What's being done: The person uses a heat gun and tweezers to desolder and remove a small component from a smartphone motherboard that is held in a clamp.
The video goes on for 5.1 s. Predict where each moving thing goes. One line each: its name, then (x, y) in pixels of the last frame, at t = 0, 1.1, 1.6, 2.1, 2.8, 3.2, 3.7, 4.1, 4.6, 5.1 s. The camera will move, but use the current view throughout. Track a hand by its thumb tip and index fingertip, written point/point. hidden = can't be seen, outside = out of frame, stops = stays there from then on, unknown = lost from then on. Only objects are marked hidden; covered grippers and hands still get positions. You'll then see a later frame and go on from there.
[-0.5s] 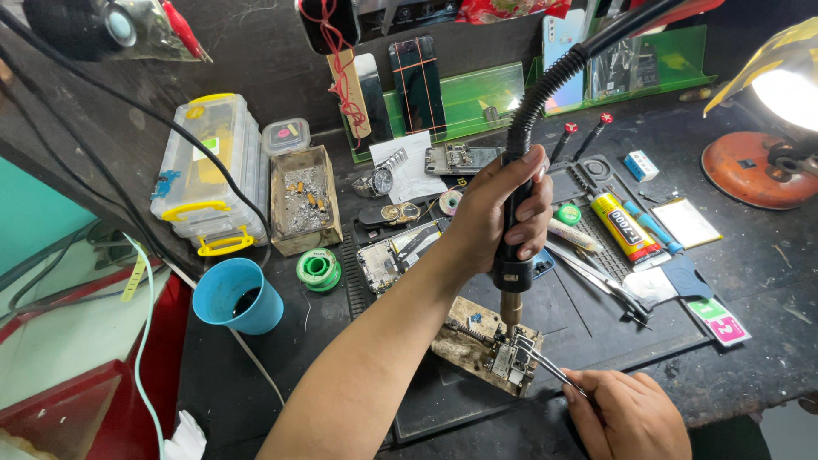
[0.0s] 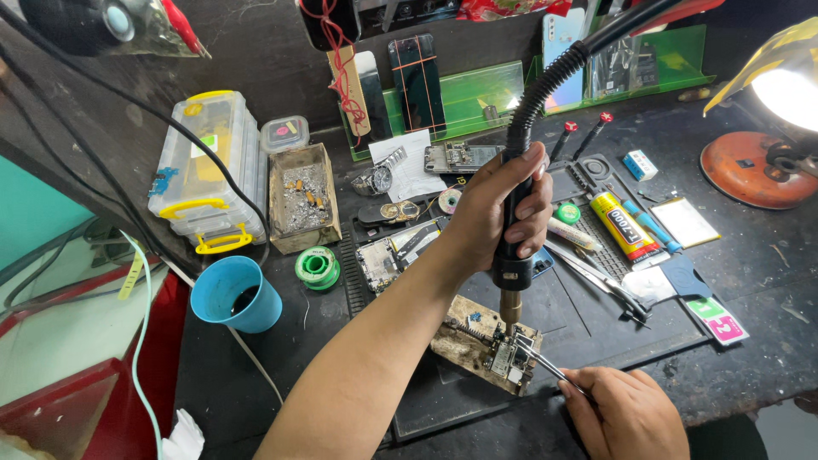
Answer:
curved metal tweezers: (551, 367) (550, 366) (585, 357) (613, 357) (612, 357) (551, 363) stops
left hand: (541, 157)/(536, 189) (544, 158)/(538, 191) (543, 157)/(537, 191) (545, 157)/(540, 189) (546, 158)/(541, 189) (546, 156)/(539, 190) (546, 155)/(533, 202) stops
right hand: (567, 395)/(576, 389) (568, 393)/(571, 390) (603, 390)/(603, 384) (637, 385)/(637, 380) (639, 389)/(638, 376) (576, 396)/(582, 394) (571, 396)/(576, 391) stops

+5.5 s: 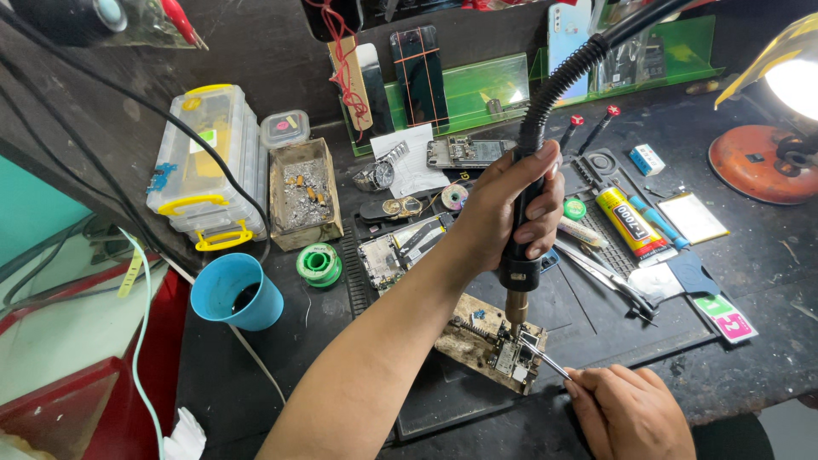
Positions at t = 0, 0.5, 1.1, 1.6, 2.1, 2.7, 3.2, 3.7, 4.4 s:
black heat gun with metal nozzle: (523, 234) (523, 234) (524, 236) (523, 236) (523, 236) (522, 234) (521, 231) (541, 231) outside
curved metal tweezers: (553, 364) (570, 360) (566, 365) (554, 365) (553, 365) (553, 364) (556, 363) (560, 364) (549, 364)
left hand: (555, 153)/(541, 200) (556, 151)/(535, 211) (559, 154)/(541, 205) (556, 154)/(537, 209) (556, 154)/(540, 206) (555, 153)/(540, 200) (552, 149)/(543, 191) (625, 167)/(591, 185) unknown
right hand: (571, 394)/(575, 392) (590, 391)/(593, 392) (584, 394)/(589, 385) (572, 393)/(575, 388) (573, 395)/(575, 394) (575, 395)/(575, 389) (578, 394)/(576, 387) (582, 397)/(580, 387) (565, 388)/(567, 393)

